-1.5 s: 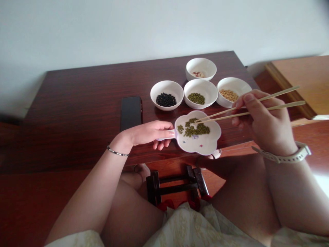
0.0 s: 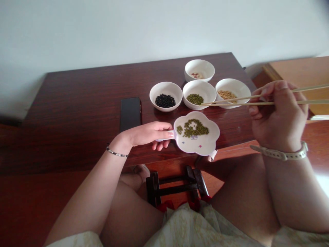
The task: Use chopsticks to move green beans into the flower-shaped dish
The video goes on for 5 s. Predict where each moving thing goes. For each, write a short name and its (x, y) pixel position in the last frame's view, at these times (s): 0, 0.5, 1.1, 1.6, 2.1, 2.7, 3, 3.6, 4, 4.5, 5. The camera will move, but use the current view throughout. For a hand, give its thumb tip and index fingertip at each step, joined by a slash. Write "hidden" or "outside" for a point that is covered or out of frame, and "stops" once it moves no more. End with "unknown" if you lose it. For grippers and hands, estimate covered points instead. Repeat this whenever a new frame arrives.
pair of wooden chopsticks: (270, 99) (270, 101) (241, 109) (231, 114) (226, 118) (220, 124) (205, 129) (216, 129) (221, 127) (230, 130) (239, 116)
flower-shaped dish with handle: (196, 133) (196, 133) (194, 138) (185, 140) (184, 141) (183, 142) (183, 141) (183, 142) (183, 141) (184, 141) (186, 143)
left hand: (182, 137)/(171, 142) (178, 136)/(170, 142) (177, 143)/(167, 147) (169, 148)/(158, 151) (168, 149)/(156, 151) (167, 151)/(156, 152) (167, 150)/(156, 152) (166, 150)/(155, 153) (167, 151)/(156, 152) (167, 147)/(157, 152) (166, 148)/(158, 151)
right hand: (264, 83)/(263, 99) (263, 84)/(261, 99) (250, 91)/(239, 107) (239, 97)/(227, 114) unknown

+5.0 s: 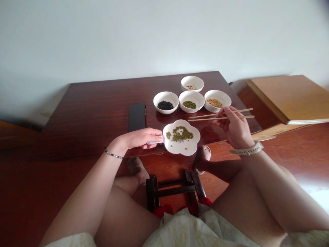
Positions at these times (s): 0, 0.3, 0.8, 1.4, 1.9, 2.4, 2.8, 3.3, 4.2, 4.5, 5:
pair of wooden chopsticks: (221, 116) (220, 116) (230, 110) (225, 112) (220, 116) (222, 114) (232, 103) (233, 102) (221, 112) (220, 111) (220, 109)
flower-shaped dish with handle: (181, 137) (182, 137) (182, 137) (185, 134) (188, 131) (188, 131) (189, 131) stops
left hand: (165, 141)/(159, 144) (166, 142)/(160, 144) (166, 140)/(161, 143) (172, 138)/(162, 141) (176, 136)/(166, 138) (176, 136)/(167, 138) (177, 136)/(167, 137) (178, 134)/(168, 136) stops
right hand: (221, 105)/(221, 113) (219, 105)/(219, 114) (233, 99)/(232, 108) (222, 101)/(223, 110) (216, 104)/(219, 113) (219, 103)/(220, 112) (235, 92)/(236, 101) (236, 91)/(236, 99) (219, 97)/(217, 110) (218, 97)/(216, 111) (221, 94)/(220, 106)

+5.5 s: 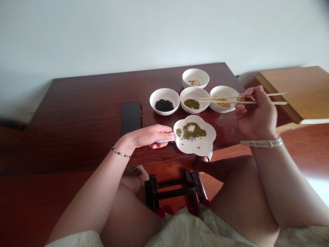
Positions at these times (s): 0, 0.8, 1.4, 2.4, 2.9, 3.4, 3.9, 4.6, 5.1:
pair of wooden chopsticks: (243, 99) (230, 112) (230, 113) (232, 111) (228, 112) (229, 111) (239, 112) stops
right hand: (253, 83)/(248, 96) (228, 96)/(227, 111) (228, 96)/(227, 112) (233, 95)/(230, 107) (224, 97)/(224, 111) (227, 96)/(226, 110) (233, 96)/(232, 112) (232, 99)/(231, 116) (230, 99)/(231, 116)

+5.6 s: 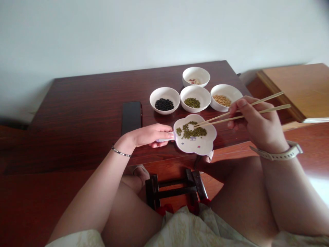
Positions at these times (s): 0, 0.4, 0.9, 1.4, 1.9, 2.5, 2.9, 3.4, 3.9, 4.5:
pair of wooden chopsticks: (241, 113) (250, 108) (262, 100) (235, 113) (232, 113) (235, 110) (255, 100) (235, 110) (227, 112) (224, 113)
right hand: (231, 98)/(232, 116) (250, 88)/(243, 108) (275, 78)/(254, 98) (229, 97)/(228, 114) (225, 98)/(222, 115) (236, 93)/(232, 108) (268, 80)/(257, 97) (236, 90)/(234, 106) (225, 96)/(222, 112) (220, 97)/(219, 114)

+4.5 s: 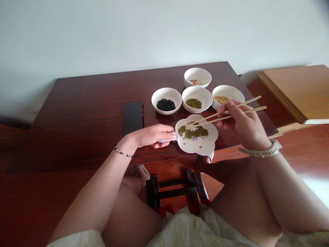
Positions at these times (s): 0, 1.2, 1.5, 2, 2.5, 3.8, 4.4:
pair of wooden chopsticks: (226, 113) (227, 113) (225, 114) (226, 114) (225, 116) (230, 112) (234, 110)
right hand: (223, 98)/(221, 114) (221, 100)/(220, 116) (220, 100)/(220, 116) (222, 99)/(221, 115) (224, 99)/(223, 114) (232, 95)/(229, 109) (238, 93)/(235, 106)

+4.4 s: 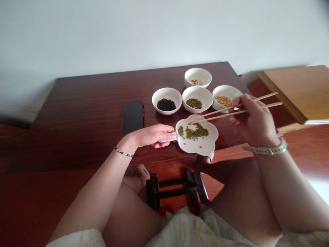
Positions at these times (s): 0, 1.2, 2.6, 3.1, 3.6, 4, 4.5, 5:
pair of wooden chopsticks: (234, 110) (238, 112) (238, 113) (236, 113) (236, 112) (241, 111) (256, 101) (235, 114)
right hand: (238, 93)/(235, 106) (233, 97)/(233, 110) (229, 97)/(230, 115) (229, 98)/(228, 115) (230, 98)/(228, 115) (240, 94)/(236, 109) (262, 86)/(255, 99) (229, 98)/(226, 114)

